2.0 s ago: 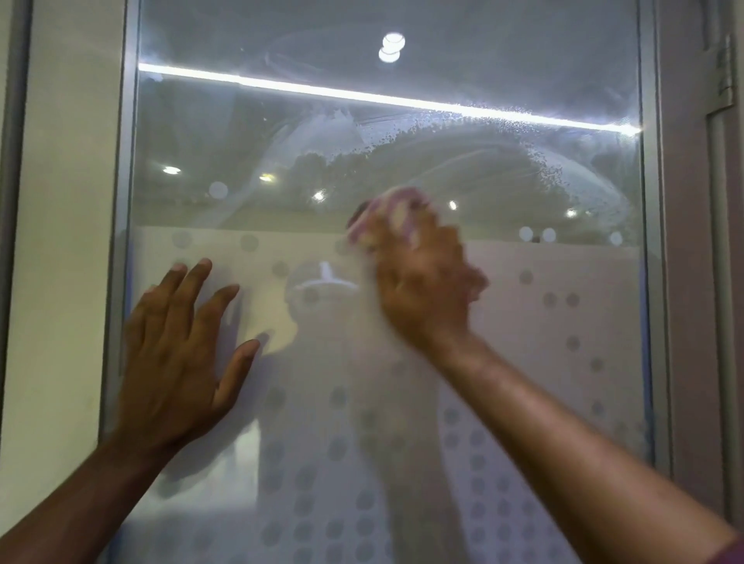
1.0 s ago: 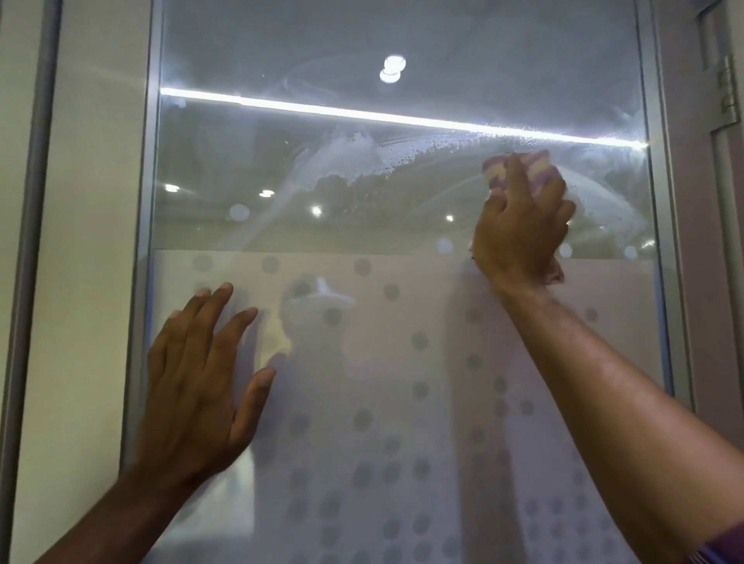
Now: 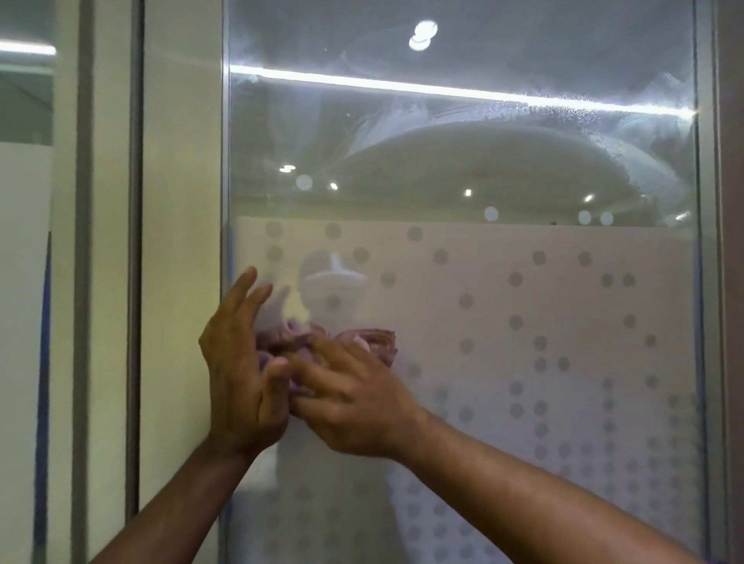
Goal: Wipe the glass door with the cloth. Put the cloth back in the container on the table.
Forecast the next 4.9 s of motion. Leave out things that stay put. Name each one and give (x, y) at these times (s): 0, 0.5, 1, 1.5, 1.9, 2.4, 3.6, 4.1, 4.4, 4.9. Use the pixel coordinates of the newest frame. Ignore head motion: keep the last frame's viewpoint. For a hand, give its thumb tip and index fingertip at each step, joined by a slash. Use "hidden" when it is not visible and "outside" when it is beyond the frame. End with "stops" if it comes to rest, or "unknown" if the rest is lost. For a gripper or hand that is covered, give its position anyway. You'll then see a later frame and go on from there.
purple and white striped cloth: (331, 347) (364, 453) (462, 445) (473, 512) outside hidden hidden hidden hidden hidden
left hand: (273, 347)/(261, 281) (333, 391)/(314, 334) (385, 426)/(373, 397) (459, 501)/(444, 470) outside unknown
right hand: (300, 385)/(278, 378) (364, 488)/(326, 489) (473, 463)/(480, 393) (481, 546)/(492, 436) outside/(410, 529) unknown

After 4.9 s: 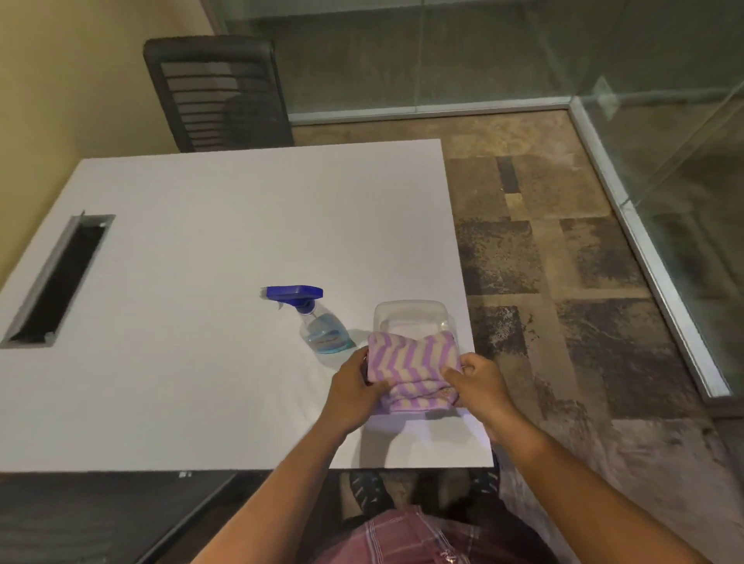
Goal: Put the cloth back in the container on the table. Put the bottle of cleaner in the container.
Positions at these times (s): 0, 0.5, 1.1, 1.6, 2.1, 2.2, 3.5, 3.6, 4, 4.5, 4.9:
spray bottle with blue nozzle: (317, 322) (317, 322) (317, 322) (317, 322) (317, 322) (317, 322) (316, 305) (321, 293) (400, 284) (410, 307) (409, 311)
left hand: (396, 377)/(380, 353) (398, 372)/(373, 343) (421, 421)/(413, 366) (405, 413)/(415, 362) (392, 412)/(403, 379) (398, 415)/(408, 378) (319, 335)/(287, 308) (325, 341)/(297, 315) (371, 348)/(358, 336) (371, 358)/(383, 352) (371, 358)/(382, 352)
right hand: (446, 371)/(450, 379) (444, 373)/(463, 362) (415, 400)/(419, 366) (415, 387)/(418, 374) (418, 409)/(426, 400) (422, 405)/(430, 404) (317, 303)/(324, 292) (327, 289)/(333, 279) (408, 282)/(412, 275) (415, 297)/(420, 292) (412, 315)/(421, 287)

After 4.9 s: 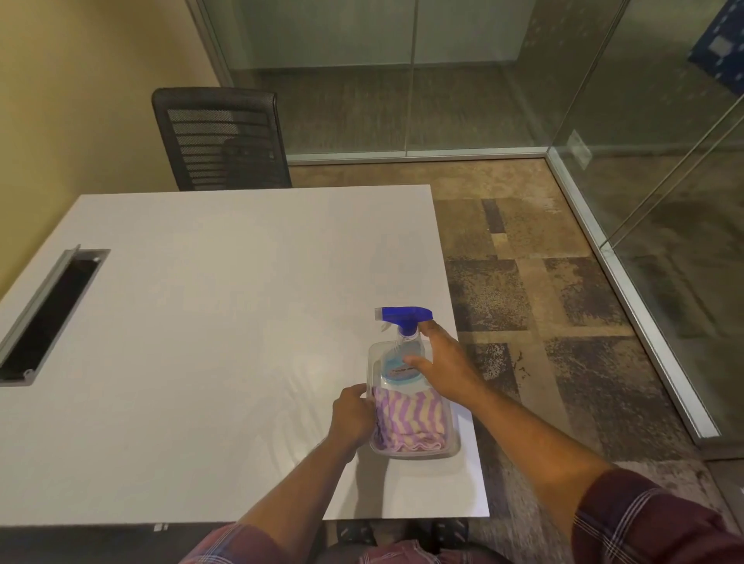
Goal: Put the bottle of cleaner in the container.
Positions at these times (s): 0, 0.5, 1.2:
left hand: (366, 400)/(376, 393) (365, 403)/(377, 394) (400, 422)/(380, 388)
right hand: (407, 356)/(415, 328) (451, 407)/(447, 403) (444, 408)/(453, 401)

